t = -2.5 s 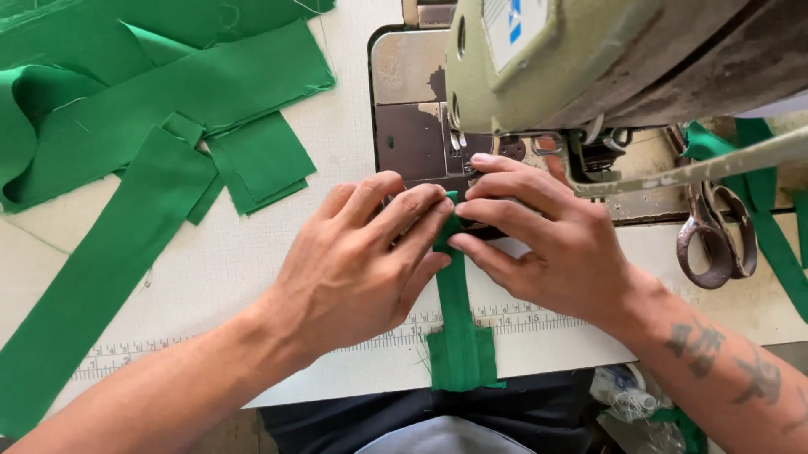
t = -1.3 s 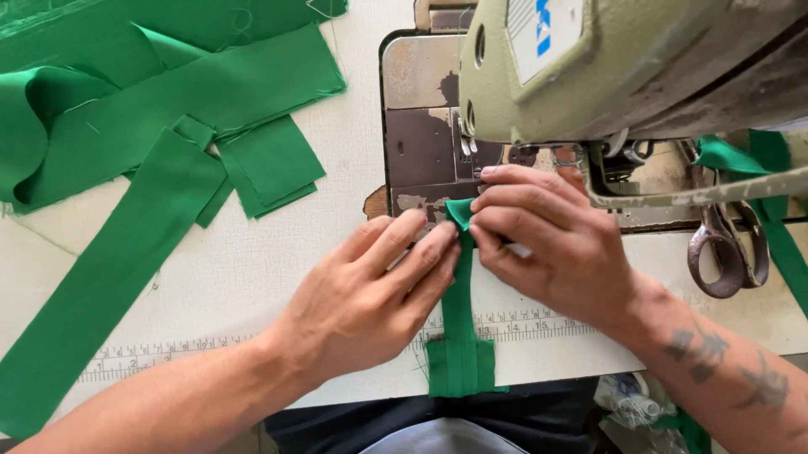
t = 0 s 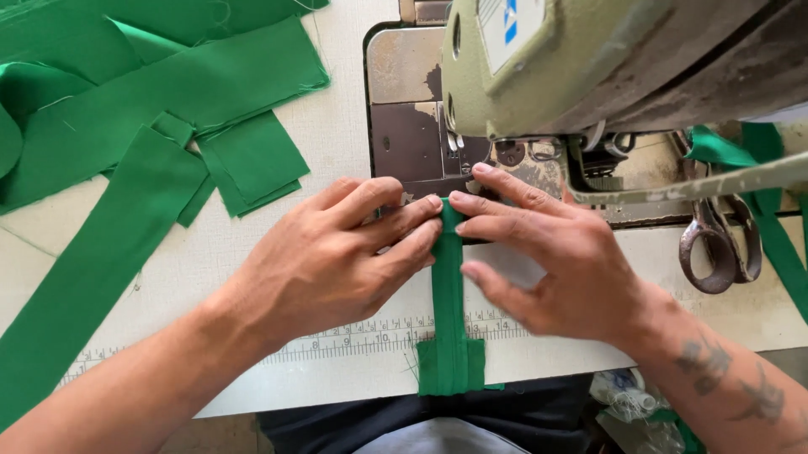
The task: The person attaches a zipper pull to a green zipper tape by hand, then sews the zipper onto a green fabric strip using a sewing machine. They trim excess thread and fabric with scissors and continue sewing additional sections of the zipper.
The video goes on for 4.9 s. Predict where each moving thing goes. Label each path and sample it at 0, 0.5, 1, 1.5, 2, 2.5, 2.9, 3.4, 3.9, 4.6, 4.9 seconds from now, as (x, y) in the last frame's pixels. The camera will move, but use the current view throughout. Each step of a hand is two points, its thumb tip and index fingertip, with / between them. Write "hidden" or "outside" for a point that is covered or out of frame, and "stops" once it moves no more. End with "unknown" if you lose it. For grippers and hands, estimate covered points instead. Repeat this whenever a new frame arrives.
green zipper with attached fabric strip: (449, 315) (450, 320) (449, 320) (451, 321) (452, 324) (453, 325) (452, 325) (453, 323) (451, 323) (433, 315) (189, 235)
left hand: (429, 248)/(431, 222) (427, 223)/(422, 223) (431, 216)/(417, 228) (451, 226)/(437, 219) (451, 210)/(425, 221) (452, 223)/(435, 221) (440, 206)/(421, 230) (438, 215)/(423, 230) (426, 247)/(433, 221) (411, 403)/(435, 338) (325, 261)/(357, 212)
right hand: (472, 260)/(464, 226) (452, 231)/(462, 216) (458, 232)/(461, 213) (464, 227)/(462, 216) (464, 221)/(470, 216) (463, 217)/(476, 220) (464, 221)/(472, 218) (469, 230)/(470, 220) (492, 256)/(460, 221) (441, 309)/(460, 231) (384, 324)/(464, 231)

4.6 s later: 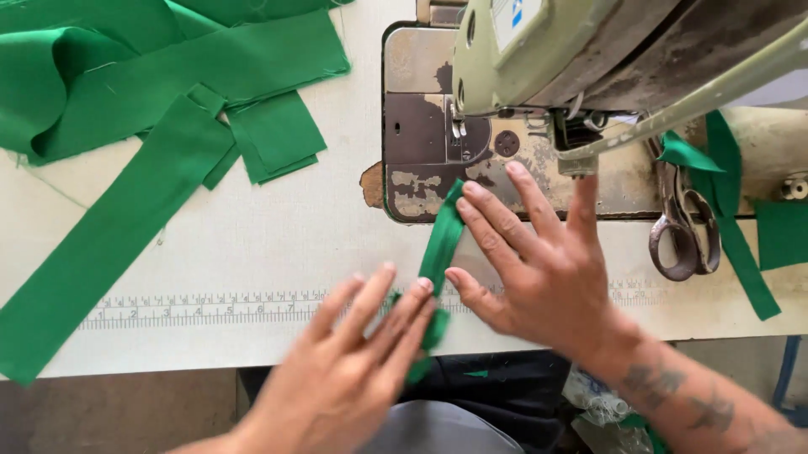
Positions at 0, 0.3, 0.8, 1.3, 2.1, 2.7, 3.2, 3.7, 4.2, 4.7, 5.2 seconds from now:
green zipper with attached fabric strip: (431, 280) (224, 188) (246, 207) (259, 208) (256, 211) (252, 175) stops
left hand: (407, 355)/(431, 299) (338, 225)/(370, 182) (422, 214)/(444, 179) (435, 213)/(457, 181) (426, 206)/(446, 189) (428, 191)/(445, 164) (415, 183)/(448, 159) (427, 183)/(448, 156) (430, 181)/(448, 158) (430, 184)/(448, 163) (423, 188)/(439, 168)
right hand: (438, 277)/(458, 209) (388, 280)/(462, 208) (396, 282)/(457, 199) (524, 187)/(534, 179) (467, 226)/(464, 213) (439, 233)/(455, 176) (449, 231)/(459, 173) (554, 177)/(496, 158) (476, 200)/(461, 174) (534, 170)/(478, 168) (492, 183)/(462, 169)

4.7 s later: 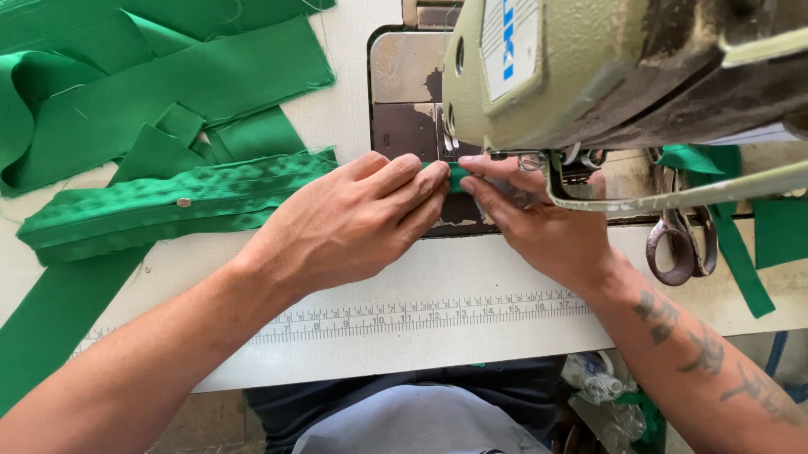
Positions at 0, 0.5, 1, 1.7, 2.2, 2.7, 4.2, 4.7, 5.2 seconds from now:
green zipper with attached fabric strip: (237, 194) (237, 194) (239, 196) (233, 178) (232, 179) (223, 182) stops
left hand: (424, 204)/(443, 180) (417, 210)/(434, 187) (417, 208)/(448, 178) (414, 191)/(445, 152) (409, 196)/(437, 155) (412, 196)/(434, 159) (418, 206)/(443, 168) (417, 208)/(441, 171) (405, 186)/(430, 171)
right hand: (532, 184)/(474, 178) (488, 193)/(458, 180) (466, 201)/(464, 181) (545, 164)/(483, 157) (530, 192)/(477, 161) (591, 96)/(511, 103) outside unknown

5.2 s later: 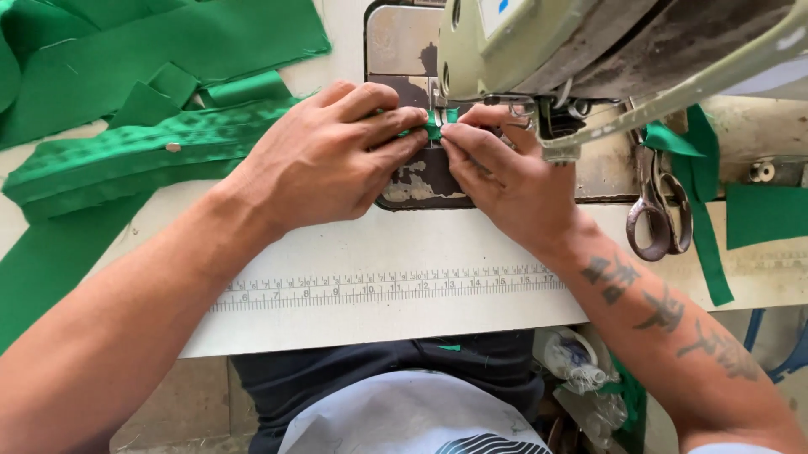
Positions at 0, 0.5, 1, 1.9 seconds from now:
left hand: (400, 147)/(424, 134) (407, 154)/(433, 128) (419, 158)/(421, 130) (427, 160)/(430, 111)
right hand: (450, 141)/(448, 133) (448, 158)/(440, 138) (446, 167)/(439, 140) (790, 215)/outside

